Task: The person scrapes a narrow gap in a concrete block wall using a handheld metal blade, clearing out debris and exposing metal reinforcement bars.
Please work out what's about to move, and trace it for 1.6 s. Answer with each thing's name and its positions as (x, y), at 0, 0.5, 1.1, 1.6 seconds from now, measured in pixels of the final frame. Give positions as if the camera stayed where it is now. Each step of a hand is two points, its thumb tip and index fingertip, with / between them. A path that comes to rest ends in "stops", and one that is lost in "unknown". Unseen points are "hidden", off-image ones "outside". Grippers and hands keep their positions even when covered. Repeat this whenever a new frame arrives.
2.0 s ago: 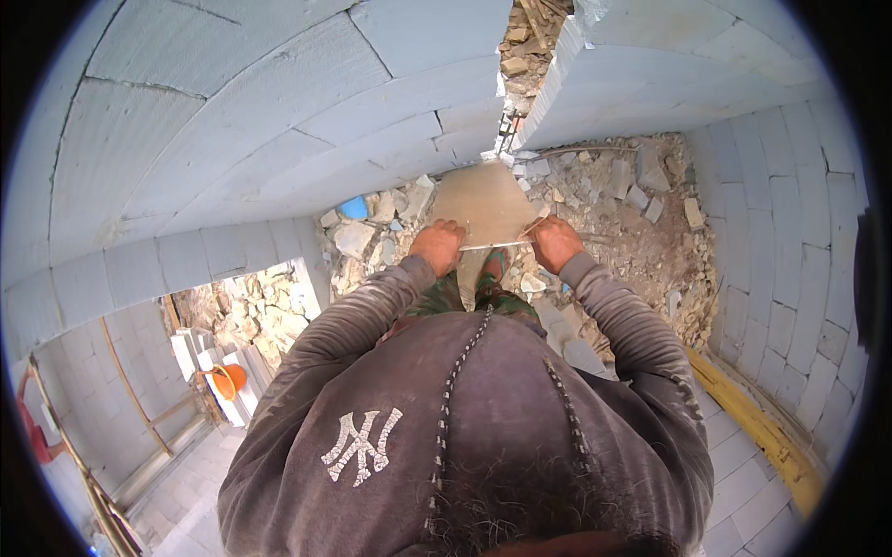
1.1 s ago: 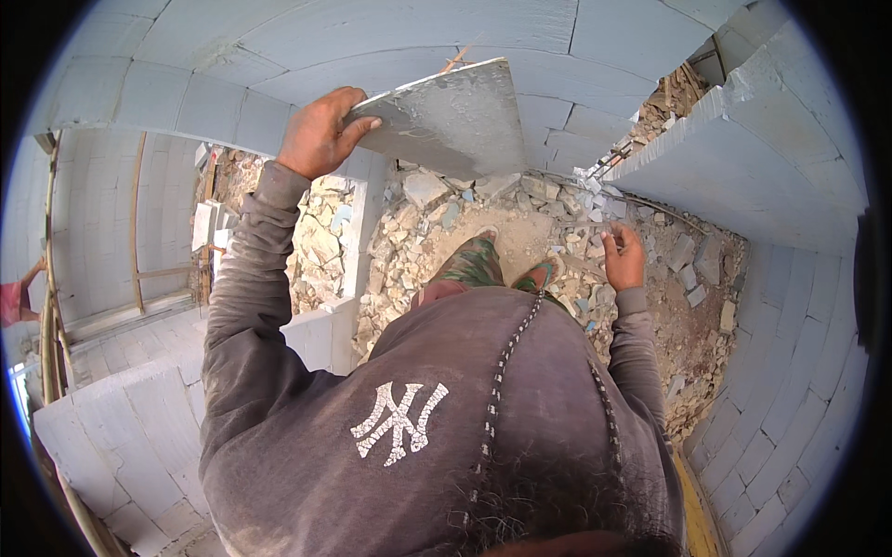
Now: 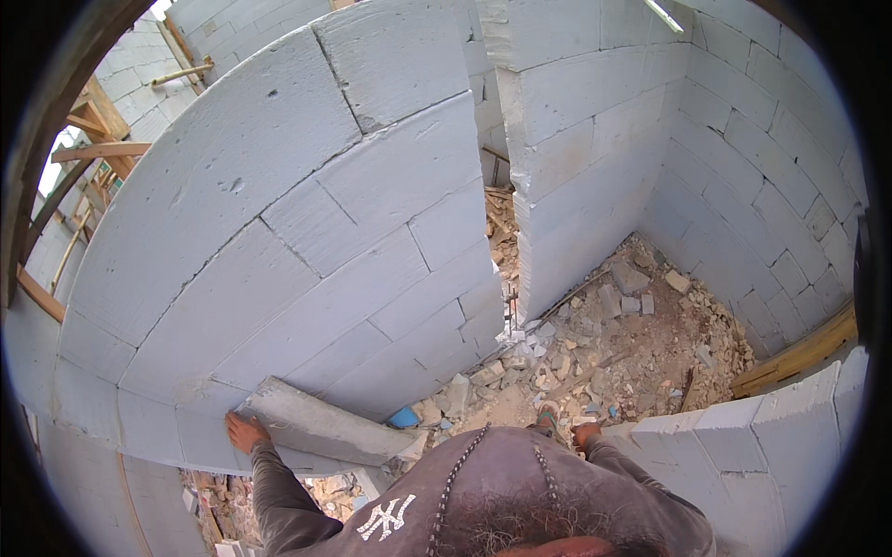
grey rectangular board: (332, 425) (360, 424) stops
left hand: (250, 419)/(228, 411) (251, 410)/(221, 412) (249, 168)/(180, 143) (272, 41)/(236, 49)
right hand: (572, 431)/(568, 430) (575, 468)/(573, 460) (597, 440)/(597, 436) (599, 445)/(600, 442)

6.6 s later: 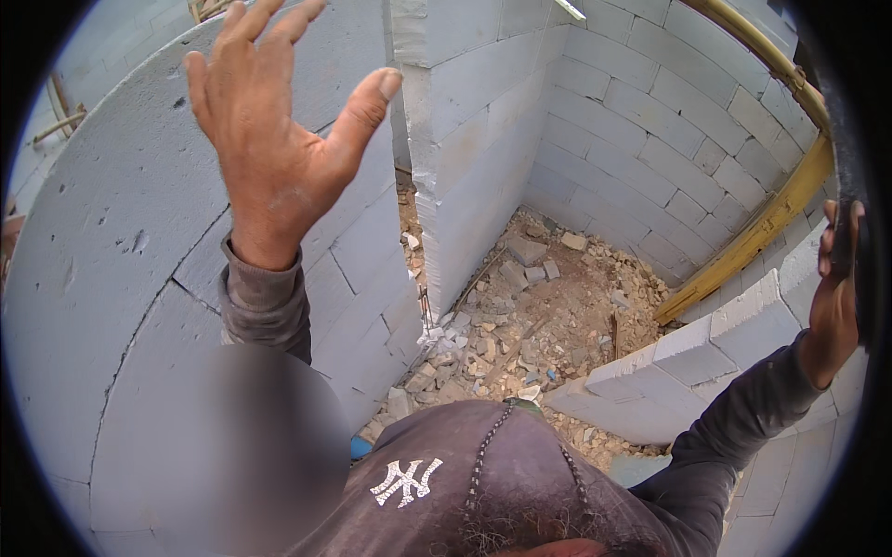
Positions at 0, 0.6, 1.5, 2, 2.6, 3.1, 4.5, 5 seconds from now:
flat metal blade (machete): (845, 188) (485, 272) (545, 185) (487, 2) outside outside hidden hidden
left hand: (395, 89)/(330, 2) (481, 278)/(483, 280) outside (292, 25)/(224, 24) stops
right hand: (852, 209)/(841, 192) (522, 254)/(514, 259) (551, 208)/(545, 214) (518, 55)/(505, 55) outside outside outside outside

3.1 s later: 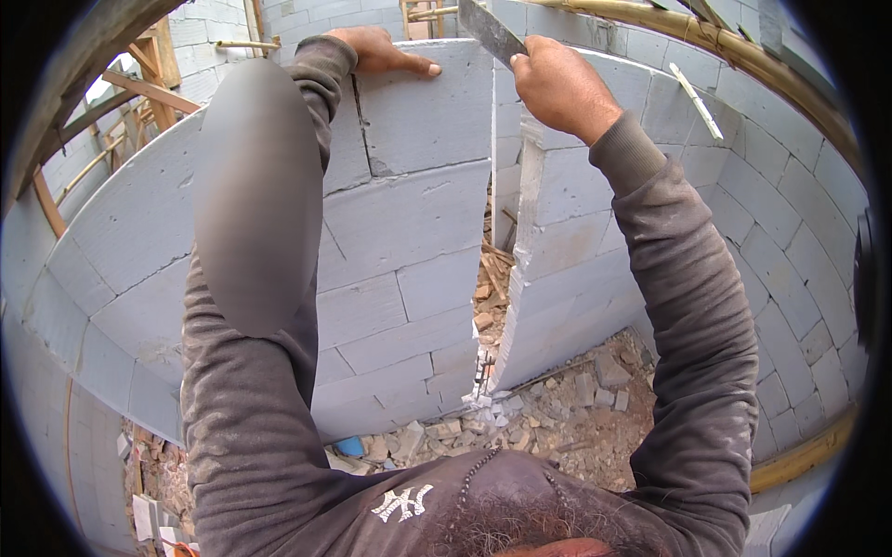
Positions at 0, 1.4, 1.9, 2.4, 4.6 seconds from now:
right hand: (522, 54)/(531, 65) (570, 22)/(570, 39) (565, 44)/(576, 56) (525, 74)/(527, 83) (682, 18)/(654, 10)

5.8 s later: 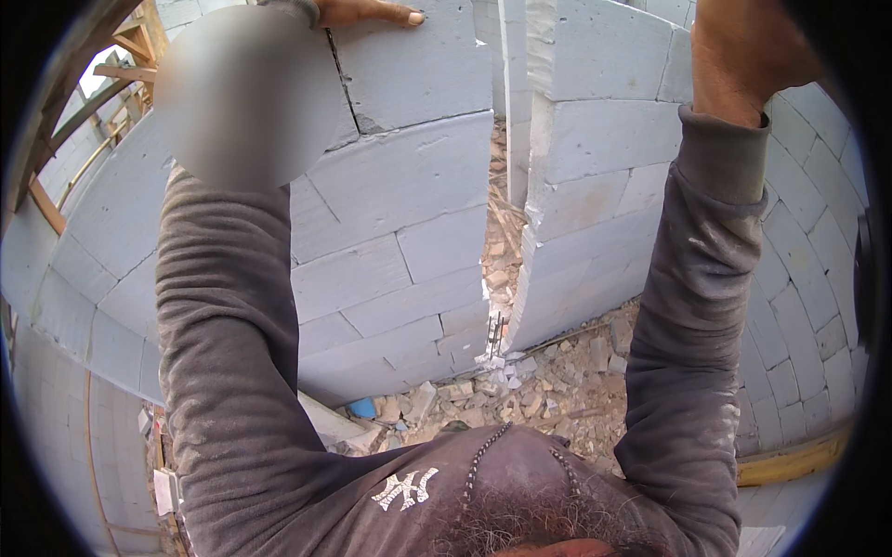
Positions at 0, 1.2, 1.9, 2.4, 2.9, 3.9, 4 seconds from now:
flat metal blade (machete): hidden hidden hidden (479, 83) (482, 103) (487, 144) (492, 146)
left hand: (411, 19)/outside (402, 24)/(341, 1) (398, 26)/(345, 3) (395, 22)/(336, 1) stops

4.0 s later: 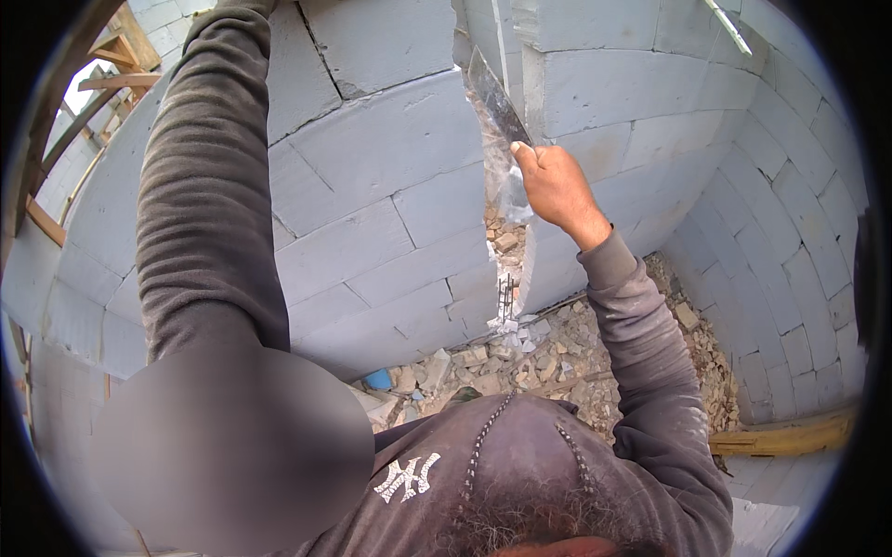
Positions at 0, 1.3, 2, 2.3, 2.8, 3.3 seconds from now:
flat metal blade (machete): (496, 99) (499, 117) (493, 142) (705, 7) (512, 133) (645, 67)
right hand: (518, 142)/(531, 179) (518, 152)/(528, 185) (510, 170)/(533, 203) (691, 24)/(660, 83) (527, 201)/(531, 238) (657, 88)/(644, 102)

